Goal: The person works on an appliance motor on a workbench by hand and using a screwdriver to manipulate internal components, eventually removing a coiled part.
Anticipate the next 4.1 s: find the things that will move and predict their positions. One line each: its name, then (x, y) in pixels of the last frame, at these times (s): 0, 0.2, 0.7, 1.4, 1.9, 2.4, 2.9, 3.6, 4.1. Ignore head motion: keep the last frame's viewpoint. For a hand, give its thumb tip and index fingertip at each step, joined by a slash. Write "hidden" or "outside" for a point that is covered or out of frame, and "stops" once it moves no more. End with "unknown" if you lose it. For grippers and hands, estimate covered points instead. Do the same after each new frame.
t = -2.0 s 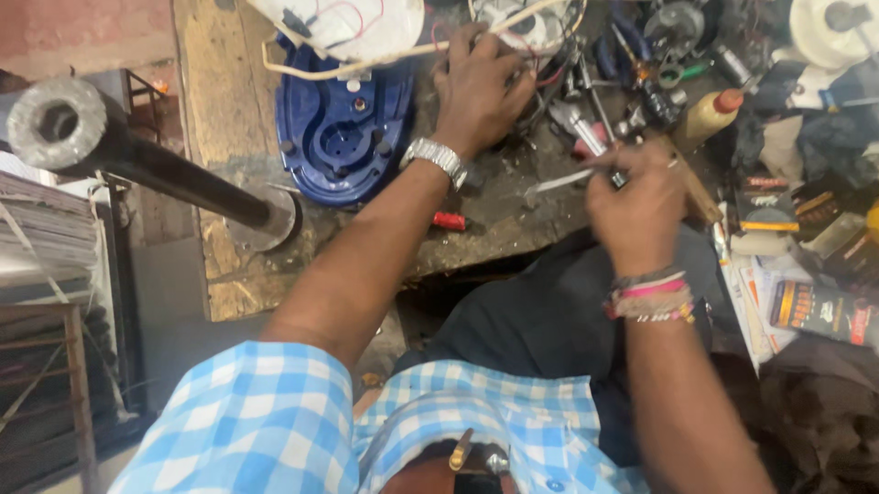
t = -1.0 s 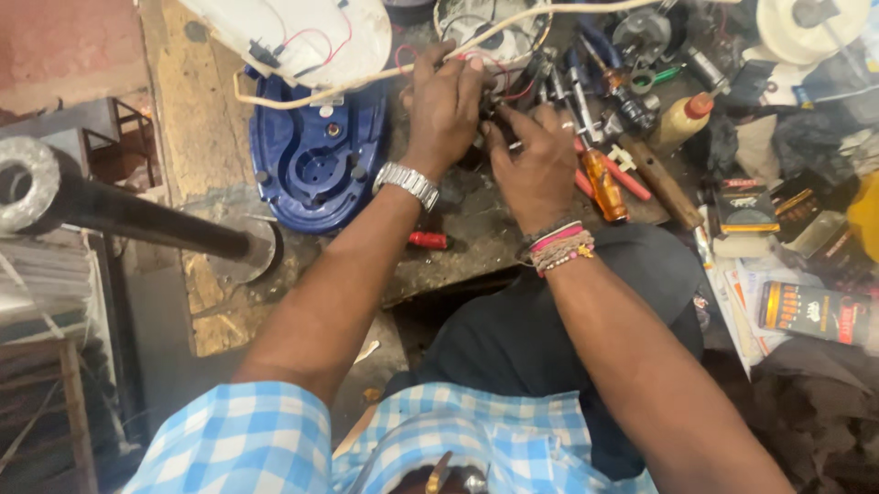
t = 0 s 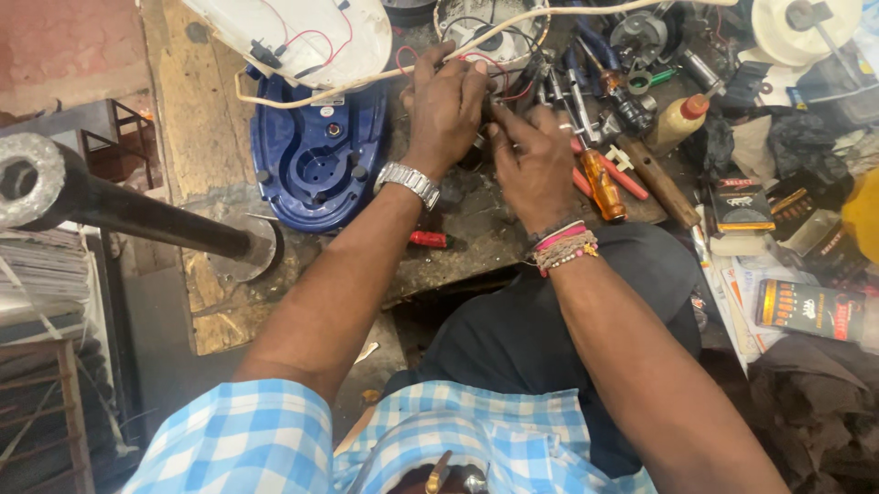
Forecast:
right hand: (500, 128)/(499, 101) (501, 125)/(500, 101) (501, 134)/(494, 110) (490, 132)/(497, 116) (496, 133)/(499, 118) (492, 133)/(496, 115) (492, 134)/(496, 118) (499, 136)/(504, 120) (497, 135)/(505, 126)

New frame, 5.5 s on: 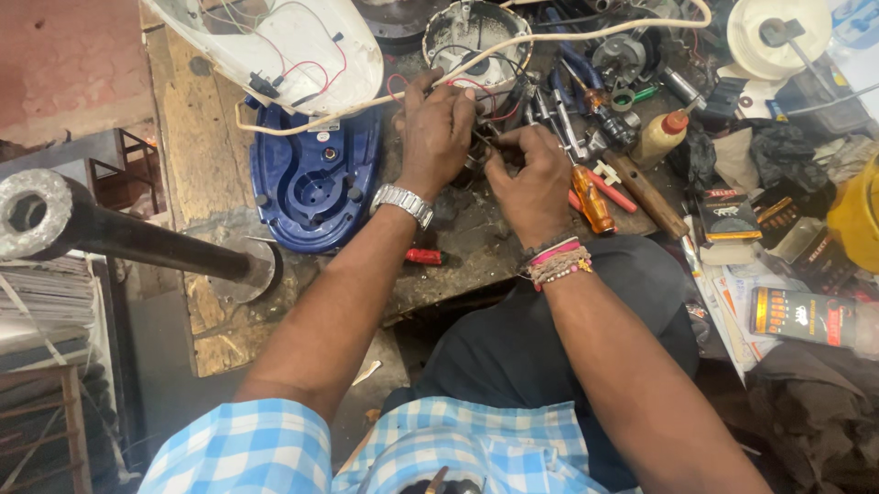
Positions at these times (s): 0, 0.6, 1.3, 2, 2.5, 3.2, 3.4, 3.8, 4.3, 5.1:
long thin motor bolt: (485, 140) (487, 141) (486, 135) (487, 142) (499, 140) (513, 134) (523, 134) (525, 126) (519, 129) (492, 222)
right hand: (490, 152)/(503, 148) (491, 149)/(504, 149) (491, 142)/(506, 143) (478, 147)/(495, 137) (497, 167)/(506, 157) (518, 146)/(517, 129) (522, 146)/(522, 133) (522, 144)/(513, 132) (513, 153)/(510, 146) (515, 225)/(506, 216)

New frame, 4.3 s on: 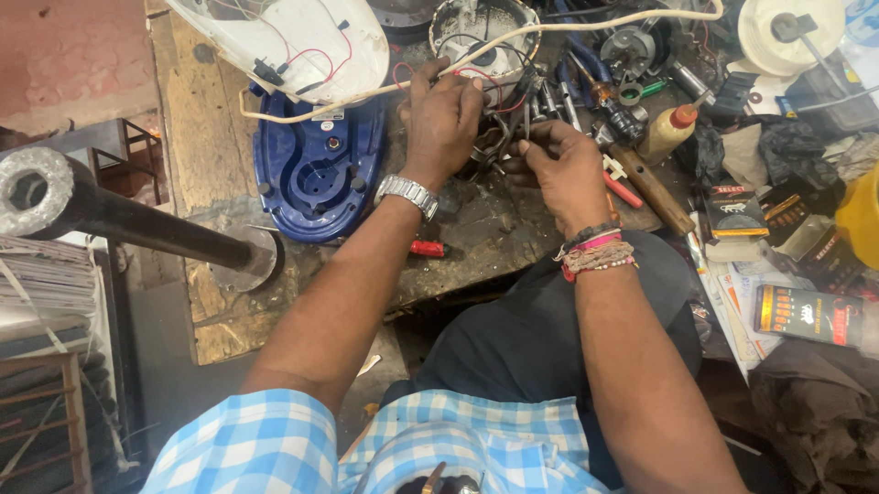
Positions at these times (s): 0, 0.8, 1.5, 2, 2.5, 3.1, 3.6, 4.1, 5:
dark metal electric motor: (479, 140) (480, 141) (481, 141) (452, 163) (448, 180) (458, 166) (465, 155) (470, 172) (459, 183)
long thin motor bolt: (527, 121) (498, 216) hidden hidden hidden hidden hidden hidden hidden
cream power cord: (439, 74) (439, 74) (439, 74) (439, 74) (439, 74) (464, 92) (464, 82) (464, 93) (462, 83)
left hand: (479, 87)/(478, 99) (480, 90)/(481, 99) (480, 91)/(484, 103) (464, 120)/(452, 128) (452, 136)/(440, 127) (482, 122)/(470, 132) (455, 128)/(460, 116) (496, 184)/(492, 126) (503, 128)/(500, 101)
right hand: (522, 145)/(518, 138) (522, 219)/(513, 209) (515, 185)/(515, 174) (502, 184)/(500, 178) (480, 177)/(474, 185) (490, 154)/(486, 153) (492, 164)/(495, 140) (517, 155)/(522, 148) (519, 159)/(523, 152)

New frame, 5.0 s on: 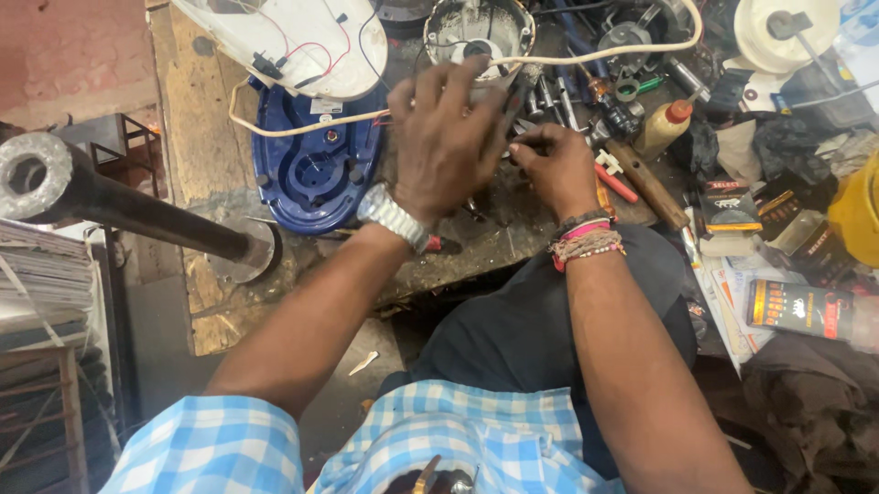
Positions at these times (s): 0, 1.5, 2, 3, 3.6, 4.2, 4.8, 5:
dark metal electric motor: (456, 172) (466, 161) (465, 151) (476, 147) (473, 159) stops
L-shaped steel socket wrench: (552, 110) (552, 110) (552, 110) (559, 125) (550, 152) (564, 155) stops
left hand: (500, 117)/(497, 89) (479, 184)/(480, 135) (486, 168)/(481, 108) (494, 169)/(480, 110) (493, 157)/(486, 114) (461, 184)/(492, 126) (468, 173)/(482, 127) (471, 169)/(482, 115)
right hand: (517, 150)/(522, 143) (484, 159)/(495, 161) (488, 143)/(493, 147) (552, 162)/(581, 129) (533, 167)/(546, 151) (542, 164)/(553, 158) (541, 174)/(543, 169) (543, 169)/(540, 170)

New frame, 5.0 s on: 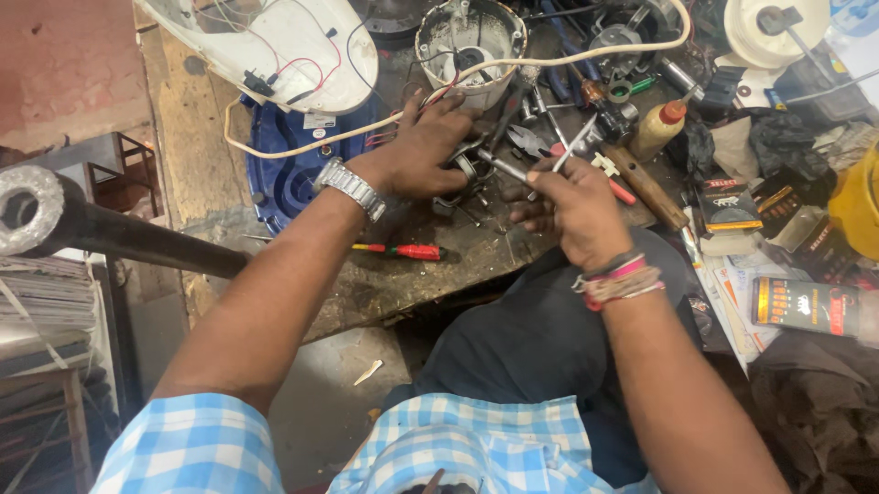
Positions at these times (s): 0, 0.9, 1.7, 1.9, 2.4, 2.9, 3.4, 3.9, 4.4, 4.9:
L-shaped steel socket wrench: (545, 170) (535, 190) (509, 200) (508, 195) (520, 192) (513, 185) (505, 184) (506, 180) (521, 182) (529, 180)
right hand: (534, 175)/(531, 176) (528, 182)/(521, 184) (506, 222)/(497, 176) (518, 220)/(509, 161) (512, 208)/(515, 174) (517, 200)/(535, 155) (503, 206)/(503, 185) (520, 203)/(515, 179) (523, 193)/(555, 124) (527, 191)/(642, 109)

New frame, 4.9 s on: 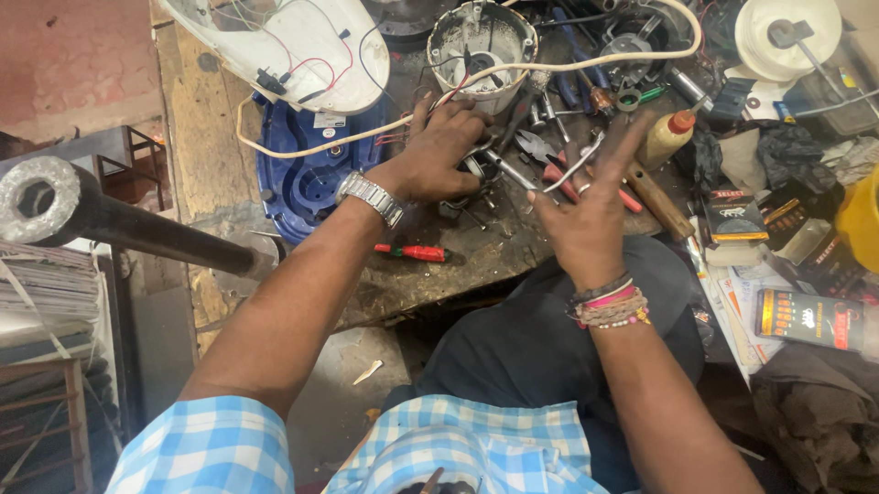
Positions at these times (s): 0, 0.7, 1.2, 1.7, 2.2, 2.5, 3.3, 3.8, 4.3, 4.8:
L-shaped steel socket wrench: (538, 184) (519, 201) (518, 198) (584, 132) (592, 144) stops
right hand: (535, 195)/(652, 116) (507, 222)/(531, 142) (521, 218)/(519, 203) (517, 142)/(526, 138) (487, 150)/(497, 154) (484, 153)/(496, 151) (489, 153)/(499, 151) (481, 153)/(493, 154) (488, 150)/(500, 162) (487, 151)/(498, 154)

